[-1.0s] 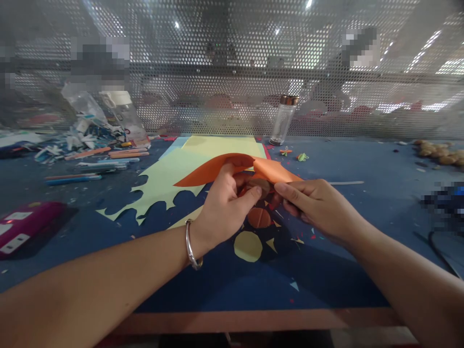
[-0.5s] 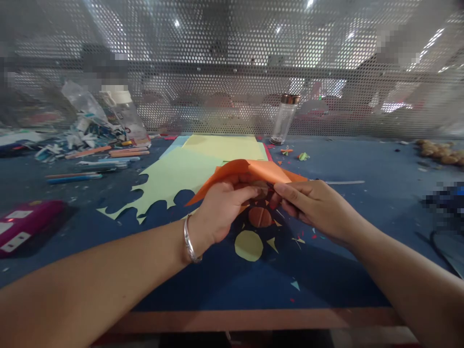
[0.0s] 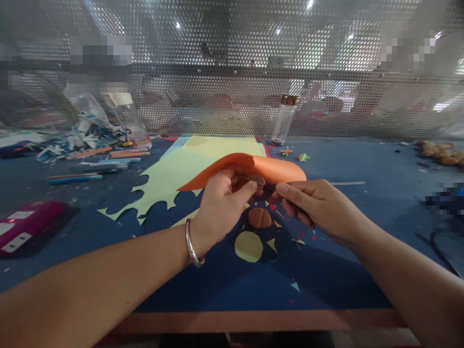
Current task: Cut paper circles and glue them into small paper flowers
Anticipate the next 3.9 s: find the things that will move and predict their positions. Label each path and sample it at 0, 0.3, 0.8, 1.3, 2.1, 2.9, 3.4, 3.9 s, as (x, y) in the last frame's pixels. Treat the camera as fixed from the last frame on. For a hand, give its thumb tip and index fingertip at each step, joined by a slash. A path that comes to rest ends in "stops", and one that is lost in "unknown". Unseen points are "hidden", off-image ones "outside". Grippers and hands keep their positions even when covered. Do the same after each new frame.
small dark scissors: (273, 188) (273, 189) (273, 188) (272, 190) (272, 193) (270, 188) (297, 185) (281, 182)
brown cardboard circle: (257, 186) (261, 191) (265, 195) (264, 195) (263, 200) (262, 199) (266, 195) (264, 190)
left hand: (262, 182)/(260, 178) (268, 191)/(262, 177) (274, 196)/(267, 176) (273, 198)/(265, 178) (268, 206)/(265, 180) (267, 207)/(266, 180) (278, 203)/(270, 194) (273, 192)/(271, 192)
right hand: (275, 186)/(278, 209) (273, 188)/(287, 213) (275, 189)/(294, 216) (273, 192)/(297, 218) (271, 198)/(293, 219) (271, 194)/(283, 213) (273, 197)/(281, 202) (281, 185)/(277, 204)

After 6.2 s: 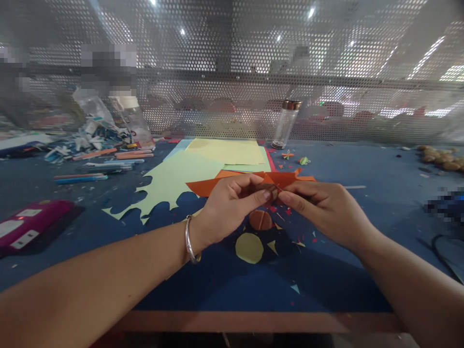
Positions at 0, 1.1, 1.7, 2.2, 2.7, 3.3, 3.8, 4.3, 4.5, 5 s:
small dark scissors: (281, 192) (280, 194) (281, 195) (283, 196) (283, 197) (284, 198) (285, 199) (284, 200) (284, 200) (293, 196)
left hand: (278, 194)/(271, 195) (271, 198)/(267, 198) (275, 200)/(273, 197) (268, 202)/(272, 201) (266, 206)/(271, 205) (266, 208)/(269, 210) (266, 211)/(269, 213) (265, 213)/(269, 215) (265, 215)/(269, 215) (284, 207)/(266, 202)
right hand: (277, 195)/(275, 207) (277, 196)/(281, 210) (276, 197)/(278, 211) (276, 199)/(281, 213) (274, 200)/(280, 215) (273, 200)/(278, 213) (273, 203)/(279, 217) (272, 203)/(279, 218) (273, 201)/(278, 215) (274, 199)/(278, 206)

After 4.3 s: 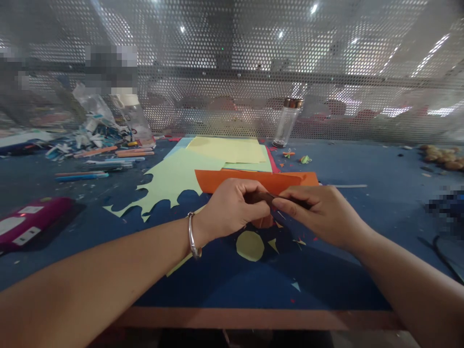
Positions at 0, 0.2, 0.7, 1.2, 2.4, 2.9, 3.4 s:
small dark scissors: (286, 198) (285, 198) (294, 195) (293, 192) (289, 212) (287, 212) (283, 209)
brown cardboard circle: (262, 197) (262, 198) (267, 197) (268, 204) (279, 233) stops
brown cardboard circle: (262, 220) (262, 220) (262, 220) (262, 220) (262, 220) (262, 220) (263, 210)
orange paper circle: hidden hidden hidden hidden (261, 202) (253, 248) (253, 248)
left hand: (267, 211)/(270, 213) (266, 213)/(270, 214) (285, 205)/(267, 200) (272, 194)/(267, 201) (257, 193)/(254, 190) (258, 215)/(258, 213) (262, 207)/(259, 201)
right hand: (274, 201)/(280, 216) (274, 199)/(279, 214) (275, 198)/(280, 204) (276, 201)/(282, 208) (274, 221)/(281, 229) (277, 219)/(284, 228) (275, 215)/(280, 218)

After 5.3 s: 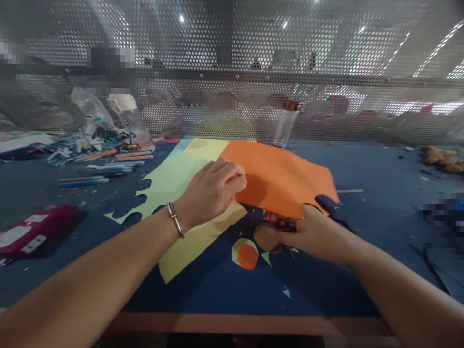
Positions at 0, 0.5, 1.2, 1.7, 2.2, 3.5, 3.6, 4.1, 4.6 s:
orange paper sheet: (276, 180) (234, 177) (229, 178) (223, 175) stops
small dark scissors: hidden (282, 223) (290, 209) (286, 213) (280, 227) (278, 223) (278, 222) (278, 222) hidden
brown cardboard circle: hidden (268, 235) (271, 216) (267, 218) (267, 218) (267, 218) (267, 218) hidden hidden
light green paper circle: (244, 252) (244, 252) (244, 252) (244, 252) (244, 252) (247, 254) (251, 241) (252, 224) (255, 211)
orange paper circle: (247, 256) (247, 256) (247, 256) (247, 256) (247, 256) (246, 257) (252, 243) (259, 241) (259, 241)
left hand: (227, 183)/(234, 191) (201, 181)/(209, 186) (194, 188)/(205, 190) (236, 200)/(234, 190) (238, 202)/(237, 197) (249, 256)/(248, 248) (257, 250)/(249, 243) (267, 233)/(248, 219) (264, 208)/(252, 208)

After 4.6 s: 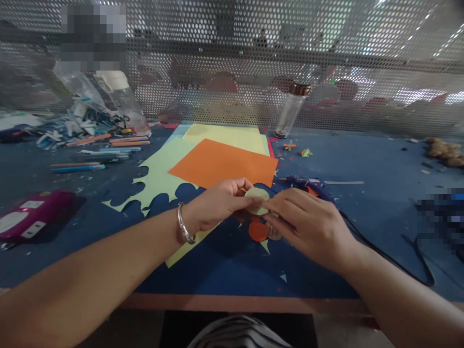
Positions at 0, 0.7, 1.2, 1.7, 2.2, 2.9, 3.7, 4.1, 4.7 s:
light green paper circle: (257, 201) (260, 209) (260, 206) (260, 202) (258, 210) (255, 215) (259, 211) (261, 209) (257, 217)
left hand: (266, 199)/(254, 198) (273, 205)/(265, 213) (277, 215)/(266, 216) (267, 207)/(267, 210) (257, 216)/(254, 216) (250, 222)/(247, 219) (254, 216)/(249, 218) (262, 217)/(255, 222) (263, 225)/(258, 229)
right hand: (272, 213)/(265, 211) (274, 209)/(273, 213) (271, 210)/(274, 213) (270, 210)/(272, 210) (271, 218)/(269, 220) (270, 222)/(272, 226) (275, 218)/(270, 221) (275, 220)/(274, 223) (275, 219)/(276, 221)

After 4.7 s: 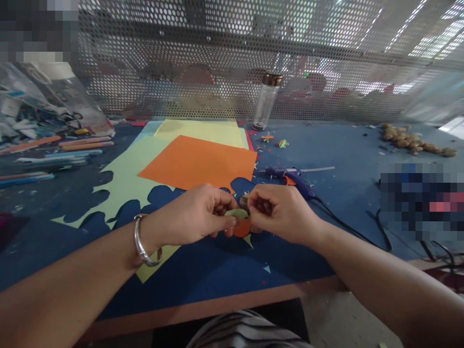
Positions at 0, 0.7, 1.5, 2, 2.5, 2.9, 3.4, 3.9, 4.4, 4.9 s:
light green paper circle: (237, 214) (236, 194) (241, 196) stops
left hand: (241, 222)/(237, 226) (244, 191)/(234, 195) (250, 206)/(249, 204) (246, 205)/(247, 207) (244, 206)/(243, 211) (243, 211)/(235, 217) (253, 203)/(242, 219) (251, 210)/(242, 215) (228, 217)/(221, 215) (233, 229)/(230, 223)
right hand: (254, 213)/(255, 216) (250, 205)/(242, 206) (246, 198)/(251, 202) (244, 200)/(250, 200) (245, 200)/(248, 202) (241, 203)/(249, 203) (246, 202)/(252, 203) (242, 204)/(250, 204) (245, 226)/(243, 222) (250, 229)/(248, 225)

